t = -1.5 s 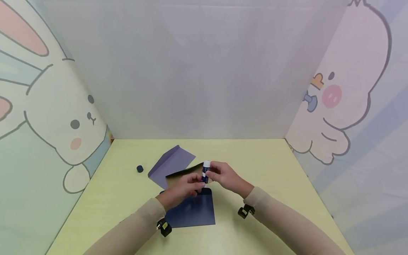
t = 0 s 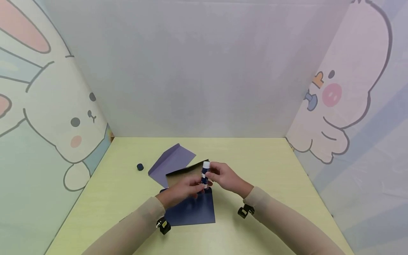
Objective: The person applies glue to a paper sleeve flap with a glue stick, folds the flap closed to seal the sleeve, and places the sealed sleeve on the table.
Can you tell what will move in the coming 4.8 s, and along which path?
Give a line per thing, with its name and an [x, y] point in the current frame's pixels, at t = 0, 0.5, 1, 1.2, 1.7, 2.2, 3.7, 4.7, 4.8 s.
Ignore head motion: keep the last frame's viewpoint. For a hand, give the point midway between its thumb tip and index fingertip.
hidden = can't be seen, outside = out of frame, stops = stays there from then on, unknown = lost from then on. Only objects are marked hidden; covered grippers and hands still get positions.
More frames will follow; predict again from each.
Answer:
blue and white glue stick: [205, 174] [204, 174] [205, 175] [207, 174] [206, 175] [206, 175] [208, 172] [225, 169] [226, 170]
navy blue envelope: [190, 208] [190, 208] [190, 208] [190, 208] [190, 208] [190, 208] [190, 208] [203, 201] [206, 200]
left hand: [208, 187] [204, 190] [205, 190] [206, 189] [205, 191] [205, 191] [204, 189] [191, 190] [195, 190]
right hand: [204, 177] [203, 177] [204, 177] [206, 177] [206, 178] [205, 178] [207, 174] [223, 169] [223, 170]

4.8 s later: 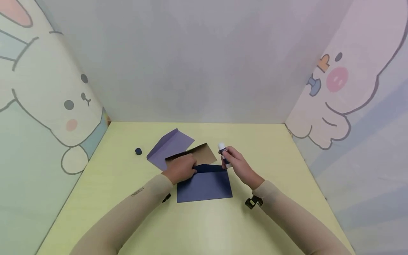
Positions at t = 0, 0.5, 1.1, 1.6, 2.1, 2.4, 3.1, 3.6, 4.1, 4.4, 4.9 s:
blue and white glue stick: [224, 155] [224, 160] [205, 168] [204, 169] [213, 169] [217, 169] [213, 169] [202, 171] [202, 171] [204, 170] [214, 169]
left hand: [193, 174] [199, 174] [194, 193] stops
right hand: [222, 155] [219, 160] [202, 177] [202, 177] [211, 177] [215, 177] [212, 177] [200, 179] [201, 179] [202, 178] [212, 177]

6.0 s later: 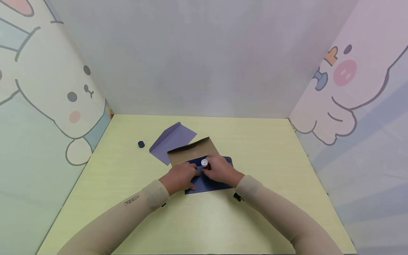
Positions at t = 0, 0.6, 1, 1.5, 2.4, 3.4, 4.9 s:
blue and white glue stick: [205, 164] [205, 164] [212, 163] [218, 163] [205, 164] [218, 162] [201, 164]
right hand: [204, 172] [203, 171] [210, 171] [216, 170] [203, 171] [216, 170] [199, 171]

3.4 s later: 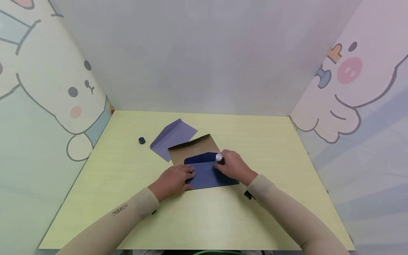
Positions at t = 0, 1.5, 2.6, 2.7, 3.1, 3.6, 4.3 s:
blue and white glue stick: [219, 159] [201, 161] [218, 159] [218, 159] [225, 157] [250, 159] [255, 162]
left hand: [193, 184] [193, 184] [192, 184] [192, 184] [192, 183] [200, 173] [201, 179]
right hand: [216, 167] [200, 167] [218, 167] [218, 167] [223, 162] [246, 161] [252, 164]

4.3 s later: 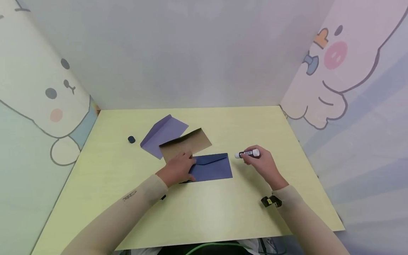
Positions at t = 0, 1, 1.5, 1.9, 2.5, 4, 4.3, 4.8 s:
left hand: [194, 174] [198, 162] [194, 162] [203, 164] stops

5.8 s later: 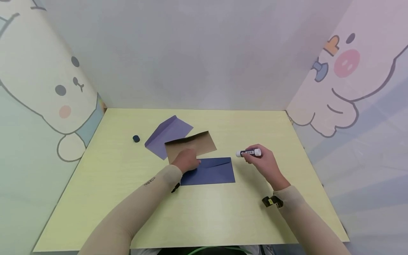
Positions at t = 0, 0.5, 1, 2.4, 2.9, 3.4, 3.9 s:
blue and white glue stick: [249, 153] [249, 153] [249, 154] [249, 155] [257, 155] [271, 159] [268, 159]
navy blue envelope: [208, 171] [208, 171] [208, 171] [208, 171] [213, 166] [233, 153] [234, 153]
left hand: [196, 164] [203, 163] [207, 167] [198, 162] [203, 157] [224, 146] [225, 146]
right hand: [246, 154] [246, 155] [246, 155] [245, 156] [254, 155] [268, 160] [265, 160]

